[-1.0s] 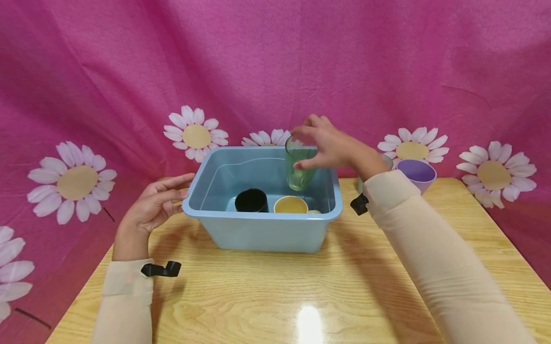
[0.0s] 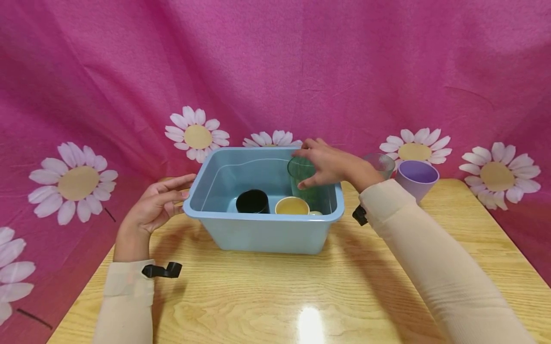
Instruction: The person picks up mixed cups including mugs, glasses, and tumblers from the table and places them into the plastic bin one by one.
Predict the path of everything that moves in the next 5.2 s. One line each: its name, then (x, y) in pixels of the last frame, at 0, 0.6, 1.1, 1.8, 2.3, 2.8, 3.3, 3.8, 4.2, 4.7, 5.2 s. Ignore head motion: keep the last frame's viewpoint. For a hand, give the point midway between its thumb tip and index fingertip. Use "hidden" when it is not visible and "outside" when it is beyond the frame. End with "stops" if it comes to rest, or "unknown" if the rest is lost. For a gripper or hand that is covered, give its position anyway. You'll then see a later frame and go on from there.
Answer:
right hand: (298, 172) (299, 179) (300, 180) (302, 172) (320, 163) (343, 160) (365, 163) (391, 167) (405, 168) (413, 170) (407, 172)

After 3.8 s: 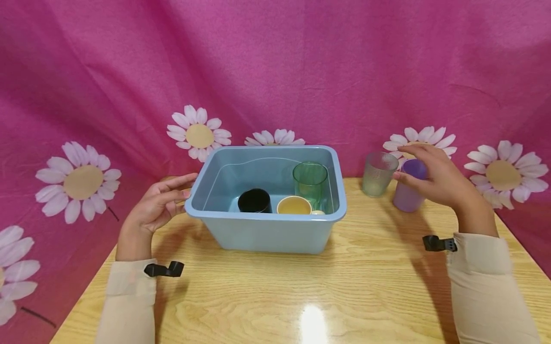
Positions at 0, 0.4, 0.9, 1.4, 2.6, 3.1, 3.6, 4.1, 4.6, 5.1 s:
purple plastic tumbler: (412, 186) (412, 186) (412, 186) (412, 186) (417, 189) (417, 189) (416, 186) (425, 173) (440, 149) (421, 128)
right hand: (394, 166) (409, 167) (416, 169) (411, 171) (411, 174) (409, 175) (408, 172) (414, 161) (428, 138) (408, 119)

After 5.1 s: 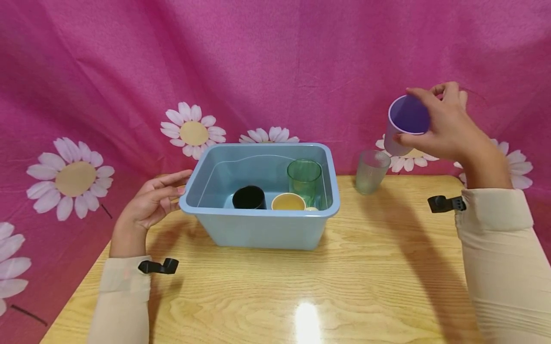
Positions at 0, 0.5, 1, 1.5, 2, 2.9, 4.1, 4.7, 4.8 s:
purple plastic tumbler: (405, 124) (380, 116) (353, 114) (325, 119) (300, 129) (275, 149) (270, 176) (270, 181) (270, 182)
right hand: (399, 117) (373, 109) (346, 109) (320, 113) (295, 123) (274, 143) (268, 172) (267, 176) (267, 176)

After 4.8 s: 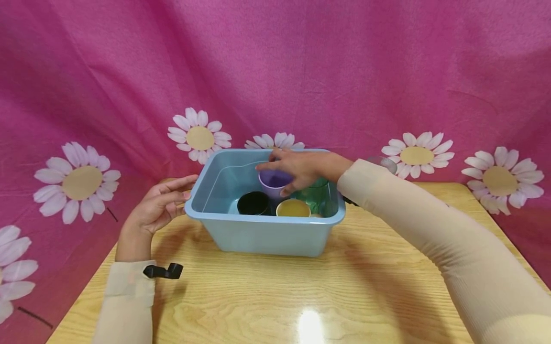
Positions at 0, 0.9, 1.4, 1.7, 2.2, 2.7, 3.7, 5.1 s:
frosted clear glass: (383, 165) (383, 165) (383, 165) (383, 165) (383, 165) (383, 165) (383, 165) (378, 180)
right hand: (272, 182) (273, 185) (276, 185) (279, 182) (290, 174) (307, 165) (362, 159) (371, 170)

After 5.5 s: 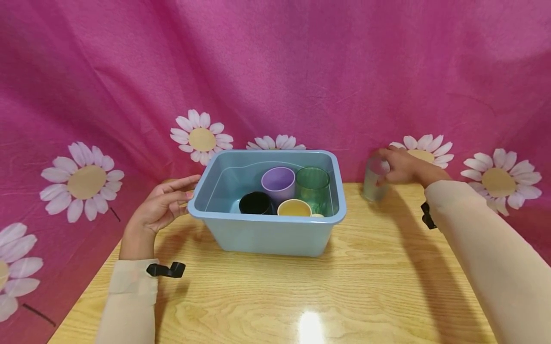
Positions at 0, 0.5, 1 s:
frosted clear glass: (376, 177) (383, 155) (378, 136)
right hand: (373, 171) (377, 148) (371, 127)

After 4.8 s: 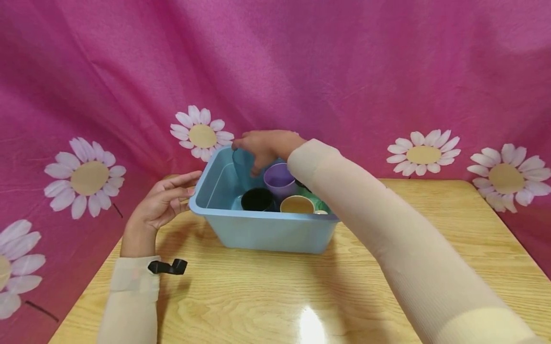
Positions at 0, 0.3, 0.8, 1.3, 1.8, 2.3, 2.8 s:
frosted clear glass: (245, 167) (245, 173) (246, 177) (244, 185) (239, 186) stops
right hand: (247, 163) (247, 168) (249, 172) (251, 178) (251, 177) (256, 167) (266, 155)

